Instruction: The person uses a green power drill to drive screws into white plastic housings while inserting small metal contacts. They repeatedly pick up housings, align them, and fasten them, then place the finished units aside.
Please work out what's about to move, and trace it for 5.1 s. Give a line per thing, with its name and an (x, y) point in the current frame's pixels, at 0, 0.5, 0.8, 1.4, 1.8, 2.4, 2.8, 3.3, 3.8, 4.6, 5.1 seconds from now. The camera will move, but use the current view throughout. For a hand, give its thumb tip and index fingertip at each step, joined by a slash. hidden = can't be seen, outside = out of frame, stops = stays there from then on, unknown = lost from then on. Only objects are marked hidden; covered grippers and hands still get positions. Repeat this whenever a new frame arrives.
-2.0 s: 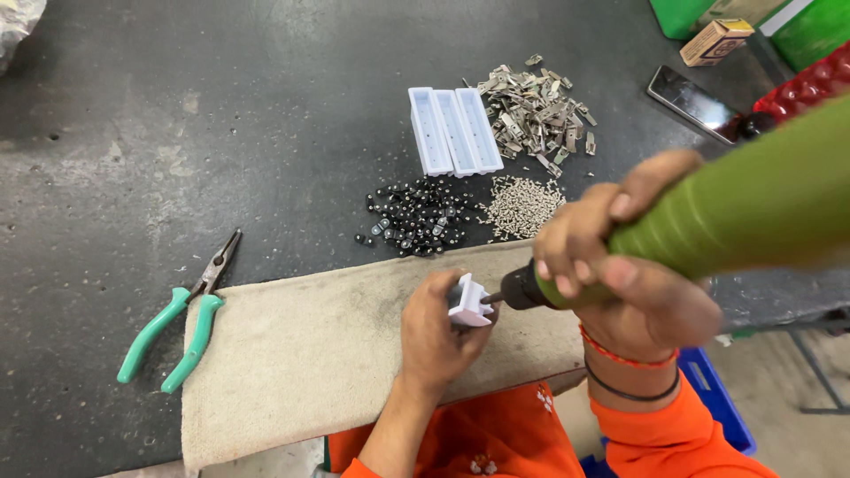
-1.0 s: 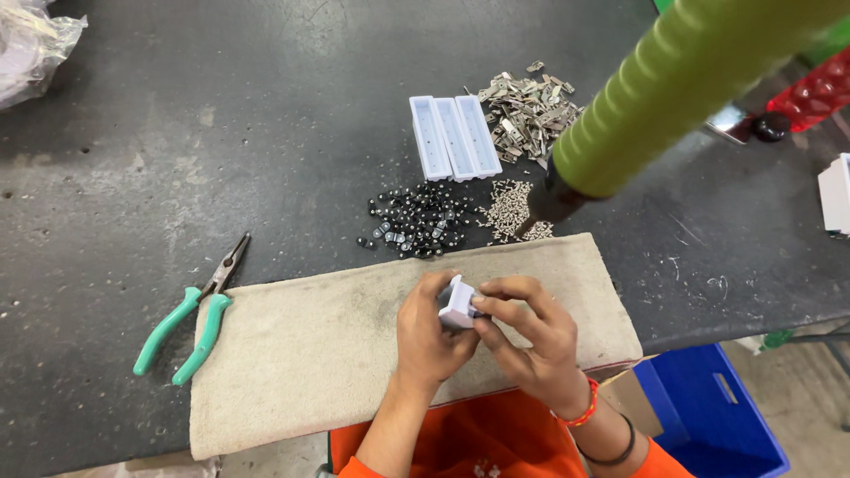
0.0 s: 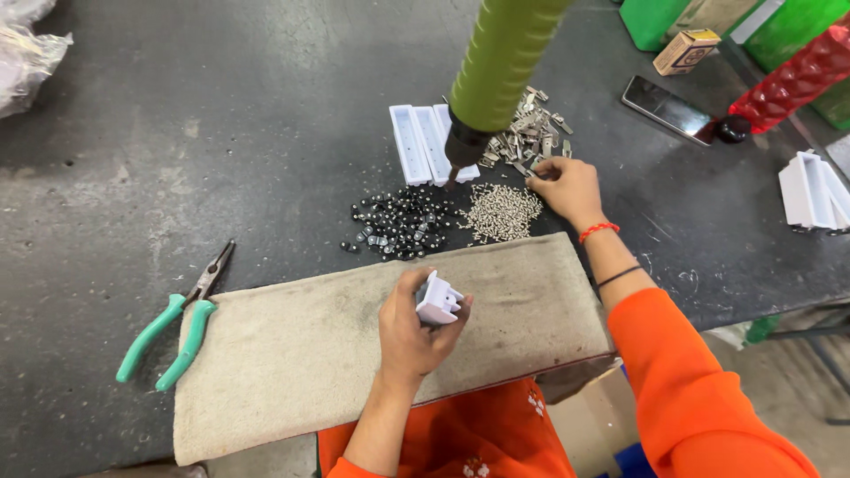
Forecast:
small metal contact: (527, 173) (487, 288) (487, 289) (460, 300) (460, 307) (452, 308) (452, 311) (456, 304) stops
left hand: (468, 300)/(431, 274) (469, 300)/(431, 271) (470, 303)/(429, 273) (467, 310)/(435, 268) (466, 315)/(437, 273) (471, 305)/(440, 259) (477, 300)/(447, 270) (479, 295)/(451, 265) (481, 296)/(450, 265) (478, 303)/(454, 259) (482, 303)/(454, 258)
right hand: (534, 179)/(541, 168) (499, 298)/(501, 278) (497, 303)/(500, 282) (463, 318)/(470, 290) (463, 322)/(468, 296) (458, 326)/(462, 301) (505, 235)/(502, 229) (469, 218)/(460, 215) (468, 219)/(464, 210) (470, 307)/(462, 292) (485, 310)/(472, 293)

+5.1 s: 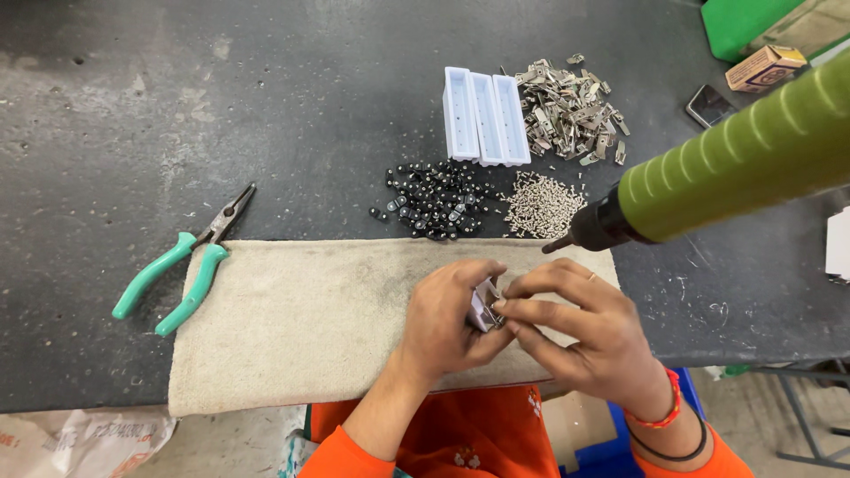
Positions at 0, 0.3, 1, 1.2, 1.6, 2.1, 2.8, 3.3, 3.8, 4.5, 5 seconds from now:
green power drill: (737, 159) (737, 159) (726, 286) (724, 288) (719, 280) (725, 287) (713, 292) (750, 243) (527, 33) stops
white plastic housing: (483, 304) (487, 307) (487, 306) (487, 308) (487, 307) (487, 306) (486, 300) (484, 304) (485, 307) (457, 320) (441, 390)
small metal contact: (493, 311) (494, 313) (495, 311) (496, 312) (497, 312) (498, 310) (500, 308) (496, 307) (490, 311) (481, 360) (473, 399)
left hand: (513, 317)/(496, 265) (524, 308)/(497, 265) (523, 309)/(495, 266) (523, 311)/(496, 265) (525, 307)/(496, 264) (524, 312)/(498, 263) (525, 311)/(499, 262) (523, 307)/(493, 259) (514, 305)/(480, 257) (463, 306)/(426, 275) (365, 340)/(311, 314)
right hand: (519, 328)/(510, 308) (791, 218)/(774, 185) (831, 277)/(826, 214) (811, 288)/(807, 228) (784, 276)/(790, 221) (778, 294)/(788, 232) (737, 310)/(767, 239) (750, 277)/(765, 189) (522, 325)/(543, 305) (476, 355)/(489, 327) (469, 419)/(492, 399)

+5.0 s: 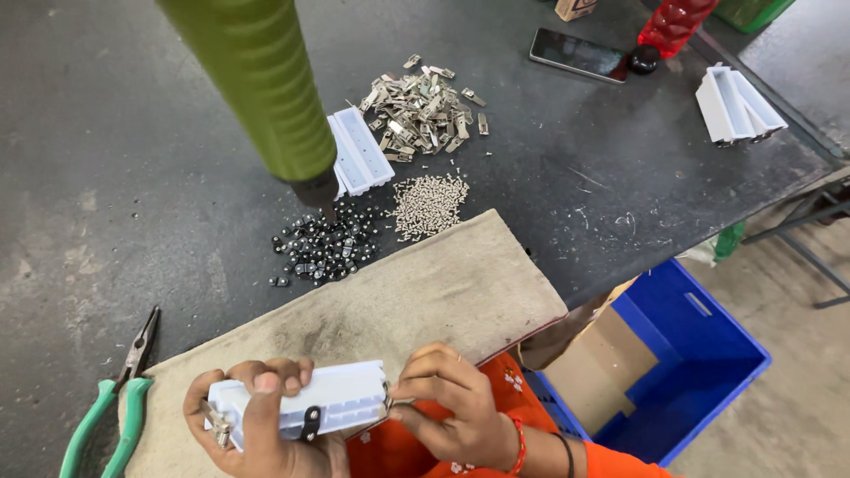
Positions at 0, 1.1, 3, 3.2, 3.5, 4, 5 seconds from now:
white plastic housing: (303, 404) (709, 98) stops
white plastic housing: (319, 153) (319, 153) hidden hidden hidden hidden (377, 268)
left hand: (268, 387)/(214, 387) (408, 358)/(384, 343) (346, 183)/(329, 164) (440, 338)/(425, 308) outside outside (323, 208)/(354, 211)
right hand: (392, 412)/(396, 388) (708, 125)/(726, 118) (524, 121)/(532, 127) unknown

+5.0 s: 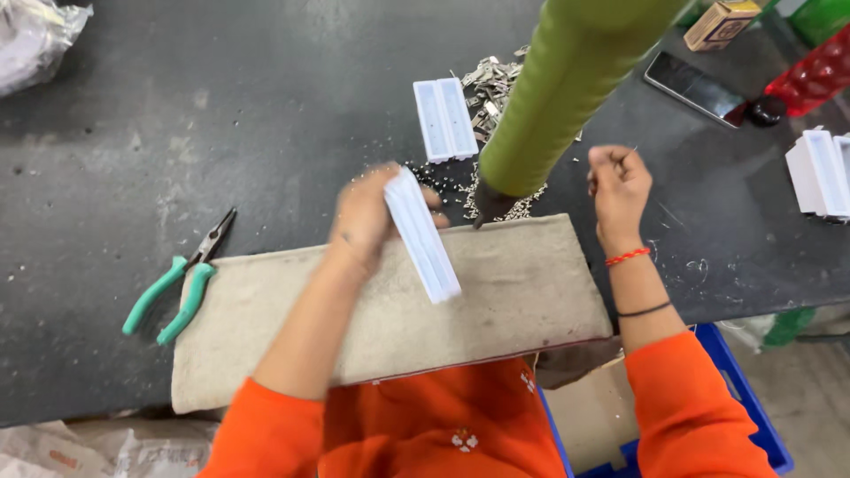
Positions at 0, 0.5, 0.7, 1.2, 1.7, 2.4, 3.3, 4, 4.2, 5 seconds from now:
green power drill: (564, 86) (571, 95) (576, 102) (589, 198) (577, 176) (565, 171) (600, 186) (575, 179) (568, 182) (560, 176)
white plastic housing: (422, 235) (440, 277) stops
small black plastic clamp: hidden hidden hidden (328, 210) (320, 207) (305, 188) (439, 274) (435, 271) (435, 270) (426, 281)
left hand: (388, 165)/(414, 177) (404, 194)/(401, 191) (337, 181)/(338, 174) (345, 218)/(345, 207) (339, 205)/(338, 197) (330, 180)/(327, 173) (441, 293)/(442, 278) (442, 289)/(443, 275) (443, 289)/(443, 275) (474, 338)/(427, 227)

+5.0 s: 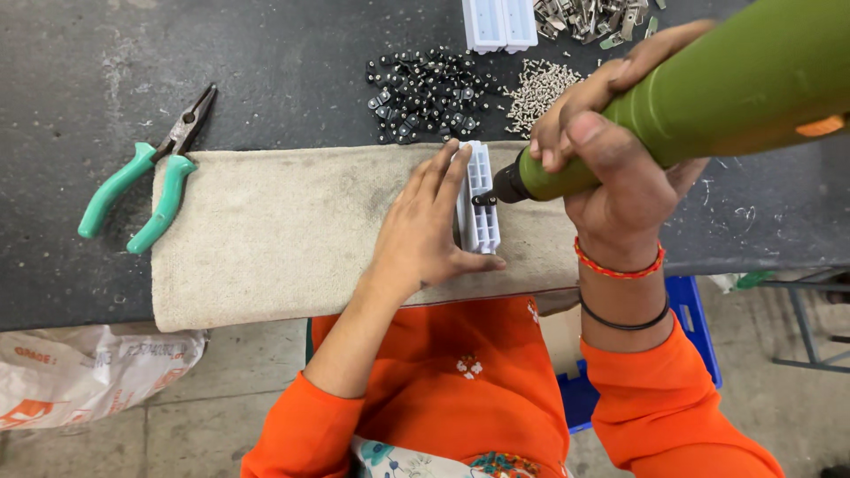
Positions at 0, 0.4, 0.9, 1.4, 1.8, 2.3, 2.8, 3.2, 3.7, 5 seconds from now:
green power drill: (704, 96) (687, 88) (753, 64) outside stops
white plastic housing: (478, 199) (479, 198) (475, 201) (462, 222) stops
pair of white plastic housings: (499, 20) (499, 20) (499, 20) (499, 20) (499, 20) outside outside outside stops
pile of black plastic clamps: (428, 94) (428, 94) (428, 94) (428, 94) (408, 96) (342, 78) (345, 77) (354, 75) (341, 89) (355, 99)
left hand: (499, 270)/(464, 142) (499, 271)/(462, 143) (496, 261)/(472, 163) (424, 158)/(405, 85) (401, 132)/(378, 66) (310, 76)/(291, 42) (307, 46)/(289, 29) (342, 53)/(310, 15) (324, 56)/(303, 19) (303, 29)/(303, 28)
right hand: (588, 116)/(637, 70) (570, 117)/(618, 70) (647, 102)/(676, 50) (549, 92)/(540, 71) (441, 129)/(445, 66) (425, 28)/(446, 4) outside (445, 26)/(448, 6) (340, 62)/(337, 24) (597, 99)/(590, 68)

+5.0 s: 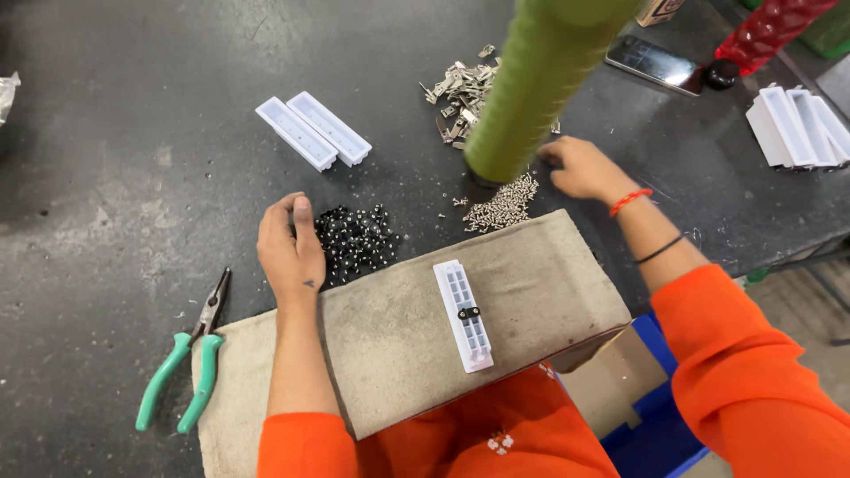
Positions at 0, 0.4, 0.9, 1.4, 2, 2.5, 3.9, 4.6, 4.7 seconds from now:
pile of small silver screws: (503, 204) (497, 200) (513, 203) (515, 196) (457, 193) hidden (450, 198) (438, 200) (444, 201)
left hand: (301, 201)/(299, 198) (306, 204)/(299, 201) (427, 252)/(426, 232) (481, 245)/(465, 236) (446, 226)/(438, 216) (477, 230)/(479, 220) (381, 241)/(368, 225) stops
right hand: (549, 172)/(533, 150) (535, 209)/(515, 170) (522, 224)/(509, 180) (523, 236)/(509, 181) (458, 226)/(446, 189) (500, 224)/(492, 208) (504, 185)/(511, 153) (441, 207)/(433, 162) (464, 197)/(459, 158)

